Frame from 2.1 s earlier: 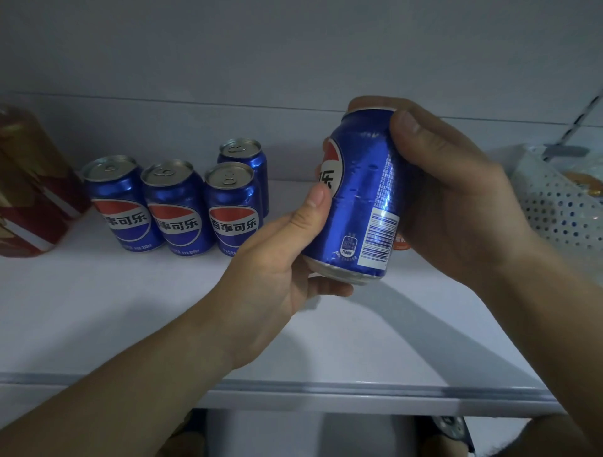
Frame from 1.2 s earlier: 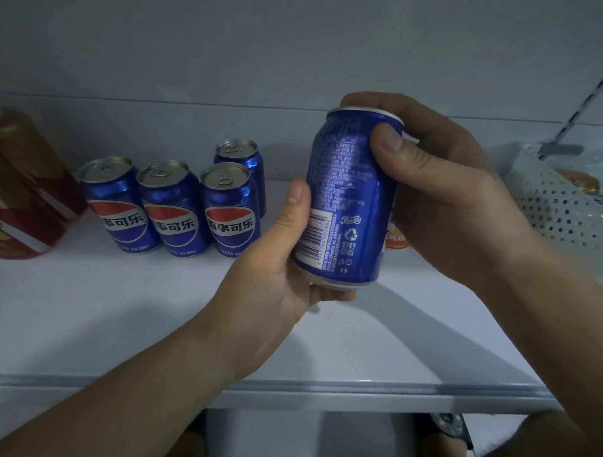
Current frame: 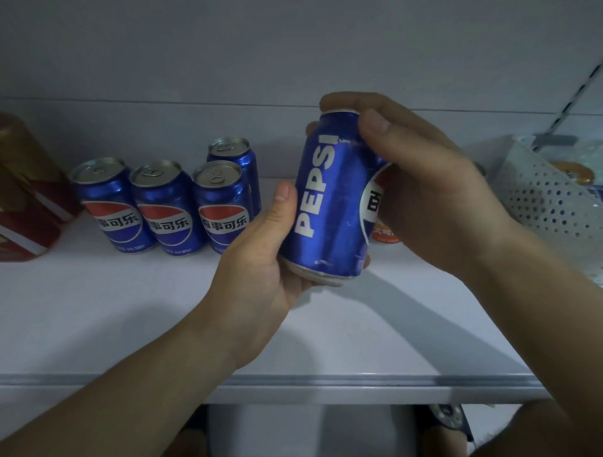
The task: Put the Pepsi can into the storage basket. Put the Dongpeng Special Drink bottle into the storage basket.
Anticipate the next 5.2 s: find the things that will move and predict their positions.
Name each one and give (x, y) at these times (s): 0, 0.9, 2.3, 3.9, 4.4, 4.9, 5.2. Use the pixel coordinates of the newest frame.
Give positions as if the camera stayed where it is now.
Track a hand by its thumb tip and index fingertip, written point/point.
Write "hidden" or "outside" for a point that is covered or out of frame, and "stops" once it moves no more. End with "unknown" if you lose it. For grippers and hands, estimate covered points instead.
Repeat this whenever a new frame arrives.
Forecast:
blue Pepsi can: (334, 198) (325, 198) (298, 187) outside outside outside outside
left hand: (299, 190)/(338, 185) (282, 187)/(329, 202) (328, 259)/(291, 171) outside outside/(584, 195) outside/(588, 213) (494, 284)/(467, 217)
right hand: (356, 132)/(328, 116) (348, 138)/(320, 128) (284, 250)/(297, 129) outside unknown

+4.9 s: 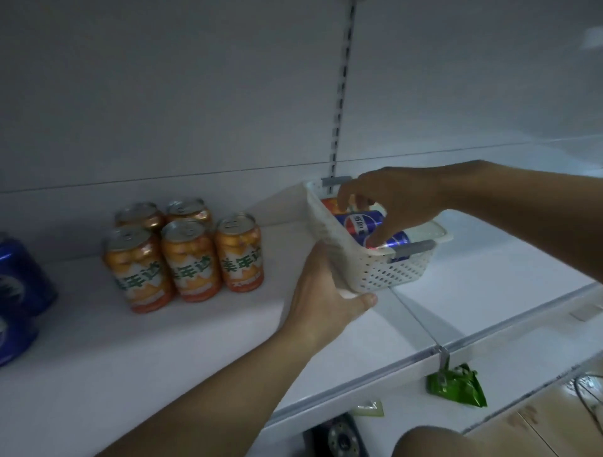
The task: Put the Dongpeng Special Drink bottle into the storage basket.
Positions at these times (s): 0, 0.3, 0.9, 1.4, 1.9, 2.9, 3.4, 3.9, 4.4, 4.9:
gold and red Dongpeng drink bottle: outside outside outside outside outside (47, 237) (34, 244) (3, 238) outside outside
left hand: (373, 297)/(339, 240) (247, 327)/(232, 268) outside unknown
right hand: (357, 247)/(335, 204) (213, 253)/(188, 205) outside unknown

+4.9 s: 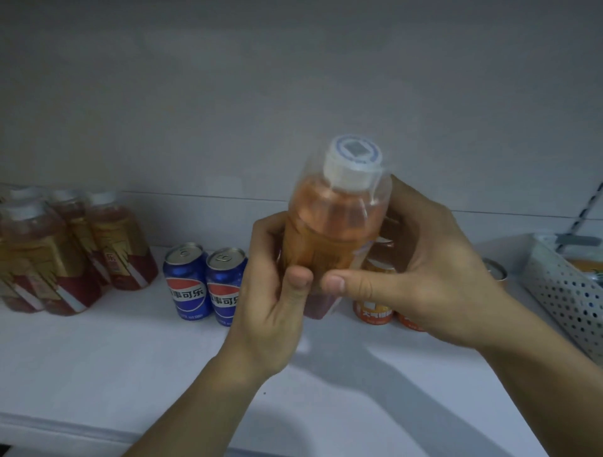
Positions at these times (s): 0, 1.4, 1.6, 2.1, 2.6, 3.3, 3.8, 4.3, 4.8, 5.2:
gold and red Dongpeng drink bottle: (332, 226) (344, 243) (337, 241) (342, 229) (350, 216) (342, 213) (337, 215) (406, 229) (556, 217) outside
left hand: (317, 257)/(314, 220) (294, 223)/(334, 224) (287, 221)/(335, 226) (312, 239)/(315, 206) (323, 239)/(338, 203) (326, 235)/(316, 190) (317, 234)/(319, 191) (401, 204)/(360, 153) (551, 167)/(515, 145) outside
right hand: (324, 272)/(331, 185) (388, 216)/(360, 193) (372, 210)/(360, 203) (333, 258)/(360, 186) (383, 222)/(372, 200) (382, 218)/(369, 195) (389, 220)/(373, 200) (424, 304)/(455, 205) (597, 280)/outside outside

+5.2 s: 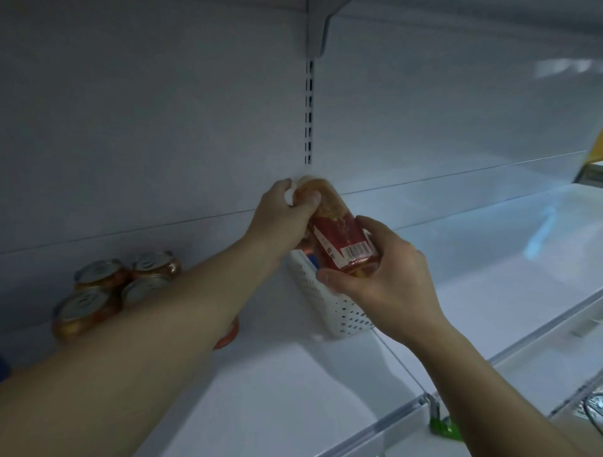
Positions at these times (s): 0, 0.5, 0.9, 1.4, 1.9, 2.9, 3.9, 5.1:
gold and red Dongpeng drink bottle: (335, 227) (339, 253) (323, 235) stops
left hand: (315, 191)/(290, 177) (318, 226)/(308, 218) (271, 241)/(274, 220) outside unknown
right hand: (317, 273)/(344, 220) (327, 279)/(347, 240) (313, 283)/(342, 226) outside unknown

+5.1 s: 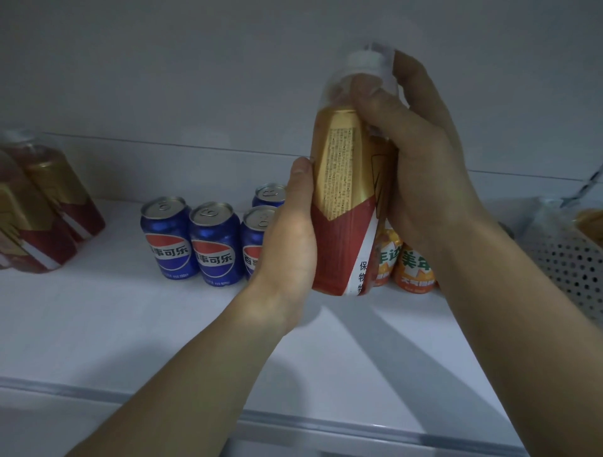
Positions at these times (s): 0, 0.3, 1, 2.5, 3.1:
gold and red Dongpeng drink bottle: (351, 179) (361, 166) (351, 188) (359, 174) (368, 177)
left hand: (308, 160)/(352, 167) (302, 157)/(362, 165) (309, 165)/(367, 177) (308, 162)/(368, 174) (335, 165)/(379, 178)
right hand: (353, 94)/(356, 73) (363, 81)/(359, 74) (342, 100)/(355, 68) (375, 78)/(370, 64) (372, 79)/(378, 58)

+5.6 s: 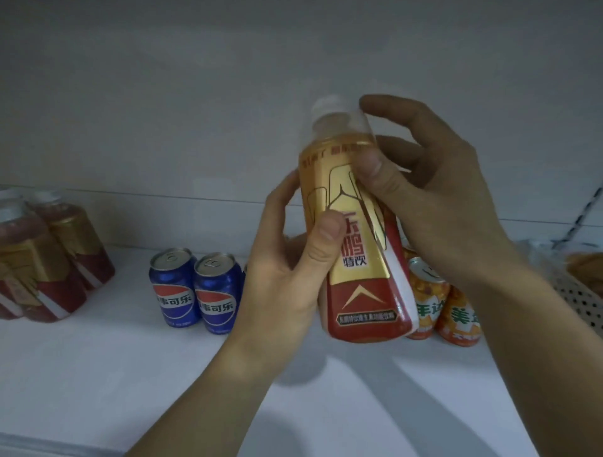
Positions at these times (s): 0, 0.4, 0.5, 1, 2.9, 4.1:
gold and red Dongpeng drink bottle: (352, 224) (335, 247) (316, 238) (338, 235) (51, 199) (92, 246)
right hand: (358, 156)/(361, 109) (345, 156)/(315, 186) (344, 159)/(313, 200) (345, 166)/(334, 169) (0, 162)/(15, 121) (62, 231)/(79, 196)

